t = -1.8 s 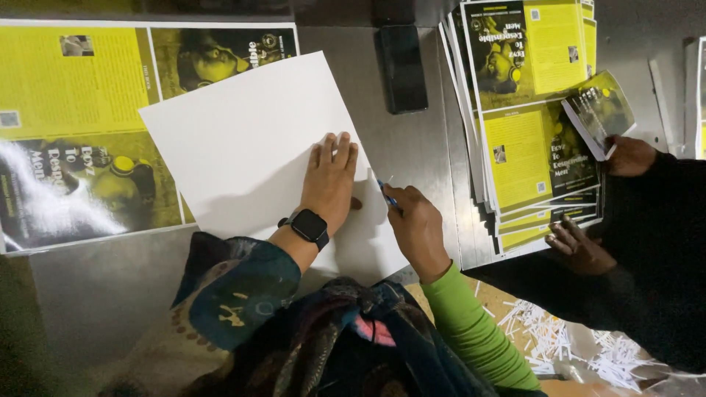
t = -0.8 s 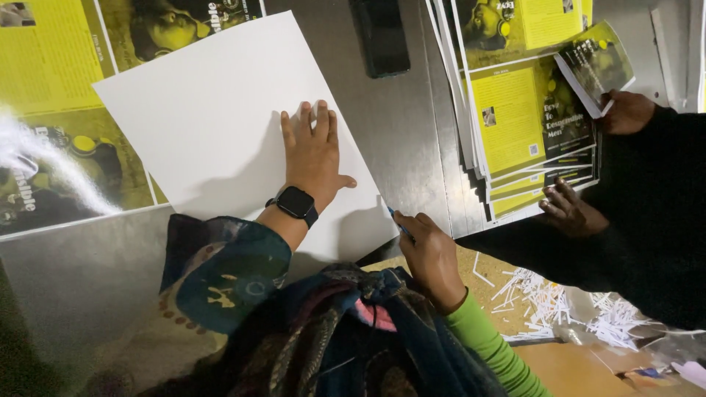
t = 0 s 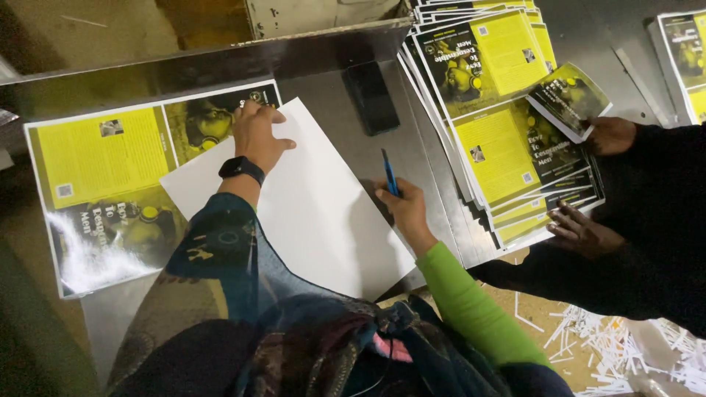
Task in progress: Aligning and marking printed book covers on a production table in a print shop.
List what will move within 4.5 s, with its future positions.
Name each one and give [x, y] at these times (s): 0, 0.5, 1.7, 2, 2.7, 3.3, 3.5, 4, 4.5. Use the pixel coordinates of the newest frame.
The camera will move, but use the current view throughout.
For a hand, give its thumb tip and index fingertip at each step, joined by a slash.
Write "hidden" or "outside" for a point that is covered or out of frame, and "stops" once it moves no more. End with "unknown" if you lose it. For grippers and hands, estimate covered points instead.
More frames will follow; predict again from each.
blue utility knife: [390, 176] [352, 151] [423, 260] [494, 314] [471, 263] [439, 200] [455, 200] [444, 205] [451, 209]
yellow and black book cover sheet with white back: [289, 215] [289, 232] [267, 197] [258, 181] [255, 271] [320, 183] [345, 177] [352, 174] [370, 168]
left hand: [292, 147]/[280, 122] [295, 145]/[275, 113] [254, 81]/[244, 84] [181, 41]/[169, 37] outside [82, 113]/[178, 117] [237, 212]/[228, 170] [273, 231]/[251, 188] [270, 238]/[276, 201]
right hand: [374, 192]/[376, 187] [336, 167]/[341, 159] [412, 280]/[411, 281] [486, 328]/[484, 314] [444, 263]/[444, 234] [401, 216]/[407, 205] [419, 208]/[426, 201] stops

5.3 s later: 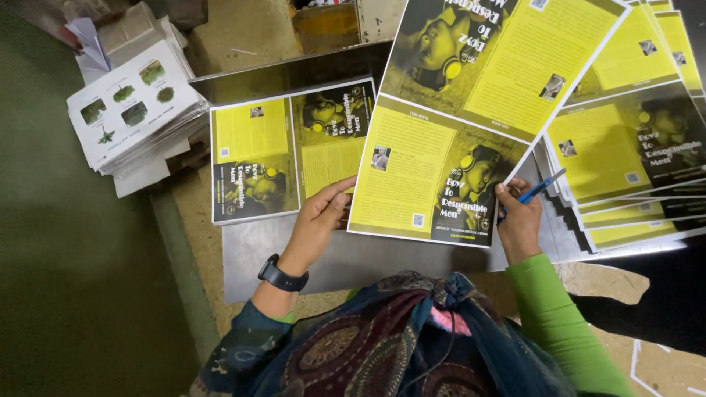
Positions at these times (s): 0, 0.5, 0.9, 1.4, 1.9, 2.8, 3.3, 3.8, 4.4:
blue utility knife: [536, 190] [529, 191] [521, 191] [503, 197] [501, 199] [499, 196] [540, 190] [632, 275] [617, 237]
yellow and black book cover sheet with white back: [458, 118] [438, 117] [426, 118] [404, 124] [390, 133] [386, 136] [372, 188] [555, 159] [606, 119]
left hand: [345, 190]/[359, 169] [336, 211]/[337, 177] [321, 212]/[323, 193] [310, 222]/[303, 201] [305, 226]/[289, 209] [294, 226]/[284, 208] [232, 202]/[245, 184] [307, 178]/[312, 142] [354, 223]/[349, 186]
right hand: [498, 185]/[509, 182] [492, 187]/[503, 183] [484, 189]/[494, 190] [471, 193]/[471, 191] [469, 196]/[466, 189] [472, 192]/[465, 187] [506, 197]/[525, 176] [593, 260]/[601, 264] [589, 218]/[602, 224]

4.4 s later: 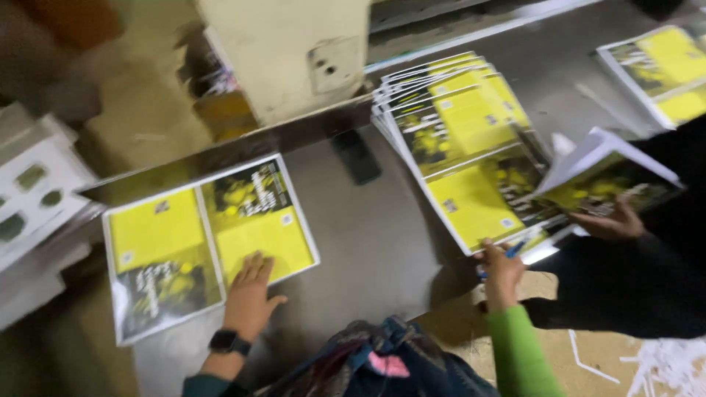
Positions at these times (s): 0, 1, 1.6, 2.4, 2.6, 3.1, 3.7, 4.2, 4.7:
blue utility knife: [511, 253] [393, 271] [349, 252] [376, 249] [387, 248] [391, 245] [399, 239] [400, 253] [389, 241]
yellow and black book cover sheet with white back: [211, 245] [180, 231] [167, 230] [243, 220] [253, 219] [257, 233] [250, 177] [248, 168] [248, 185]
left hand: [284, 298]/[272, 261] [272, 296]/[261, 271] [266, 281]/[258, 284] [315, 322]/[320, 311] [309, 330]/[318, 312] [303, 339]/[320, 319] [260, 305]/[281, 281] [228, 179]/[244, 166] [335, 233]/[334, 193]
right hand: [487, 242]/[498, 244] [371, 280]/[371, 273] [331, 268]/[329, 260] [345, 267]/[351, 263] [358, 261]/[363, 261] [369, 257]/[364, 257] [380, 250]/[373, 224] [368, 264]/[374, 256] [384, 252]/[385, 237]

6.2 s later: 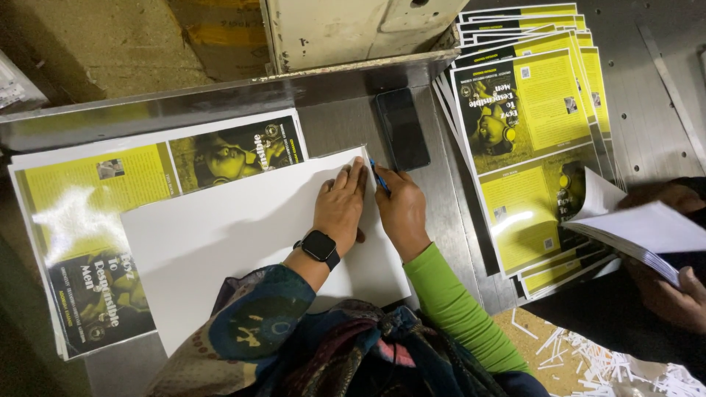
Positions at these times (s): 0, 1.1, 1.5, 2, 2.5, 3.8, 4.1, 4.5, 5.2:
blue utility knife: [379, 179] [395, 233] [406, 261] [415, 289] [420, 313] [430, 309] [430, 286] [437, 239] [512, 232]
yellow and black book cover sheet with white back: [265, 251] [264, 264] [266, 262] [264, 258] [261, 259] [294, 282] [290, 291] [302, 307] [291, 340]
left hand: [350, 211]/[362, 179] [353, 228]/[363, 171] [377, 246]/[364, 171] [383, 249]/[364, 171] [382, 248]/[365, 167] [358, 202]/[349, 190] [362, 214]/[357, 200] [381, 231]/[376, 215] [384, 252]/[382, 231]
right hand: [380, 190]/[376, 169] [398, 245]/[392, 225] [408, 267]/[402, 249] [417, 297]/[410, 277] [423, 325]/[418, 300] [411, 318]/[417, 313] [408, 298]/[414, 292] [410, 253]/[417, 249] [483, 229]/[483, 230]

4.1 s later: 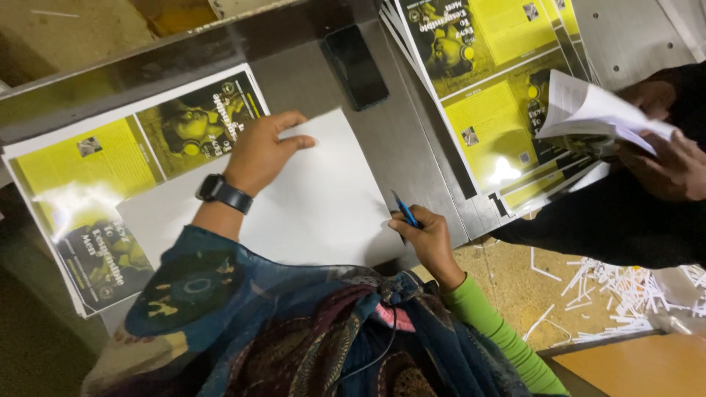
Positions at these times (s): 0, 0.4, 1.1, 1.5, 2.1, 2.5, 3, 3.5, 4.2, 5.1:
blue utility knife: [405, 211] [397, 158] [458, 129] [441, 195] [449, 226] [480, 266] [385, 166] [312, 94] [309, 88] [330, 125]
yellow and black book cover sheet with white back: [265, 226] [276, 236] [266, 262] [255, 242] [244, 172] [268, 199] [275, 192] stops
left hand: [314, 140]/[310, 130] [335, 153]/[330, 141] [340, 171]/[338, 155] [322, 159]/[317, 135] [356, 209]/[361, 208] [375, 208]/[390, 204] [316, 140]/[298, 95] [294, 121]/[292, 82] [292, 124]/[293, 93] [292, 124]/[291, 82]
right hand: [385, 225]/[390, 219] [374, 176]/[380, 172] [430, 133]/[431, 134] [417, 209]/[420, 204] [429, 243]/[433, 237] [474, 275]/[474, 269] [388, 183]/[385, 170] [313, 107]/[307, 87] [310, 100]/[303, 82] [336, 141]/[327, 124]

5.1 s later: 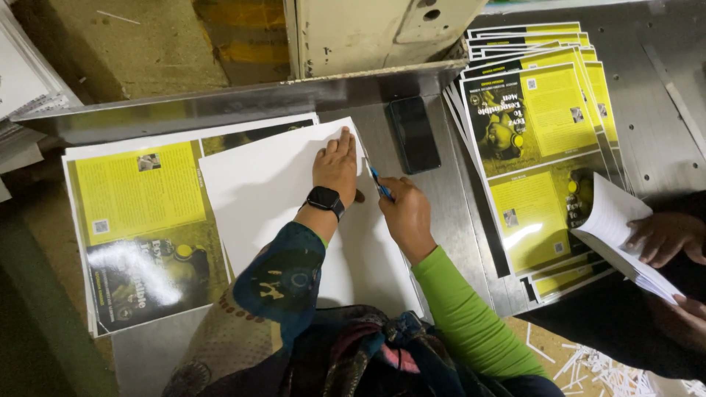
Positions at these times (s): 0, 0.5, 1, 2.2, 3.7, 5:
blue utility knife: [381, 186] [393, 221] [409, 261] [434, 329] [425, 273] [505, 286]
yellow and black book cover sheet with white back: [311, 243] [311, 242] [305, 241] [297, 231] [327, 257] [350, 284]
left hand: [344, 178]/[351, 139] [371, 207]/[351, 141] [377, 209]/[353, 138] [380, 204]/[357, 134] [351, 137]/[348, 140] [360, 129]/[365, 125]
right hand: [384, 202]/[378, 185] [400, 236]/[392, 219] [415, 274]/[406, 253] [445, 364]/[438, 340] [410, 288]/[412, 287] [487, 306]/[488, 304]

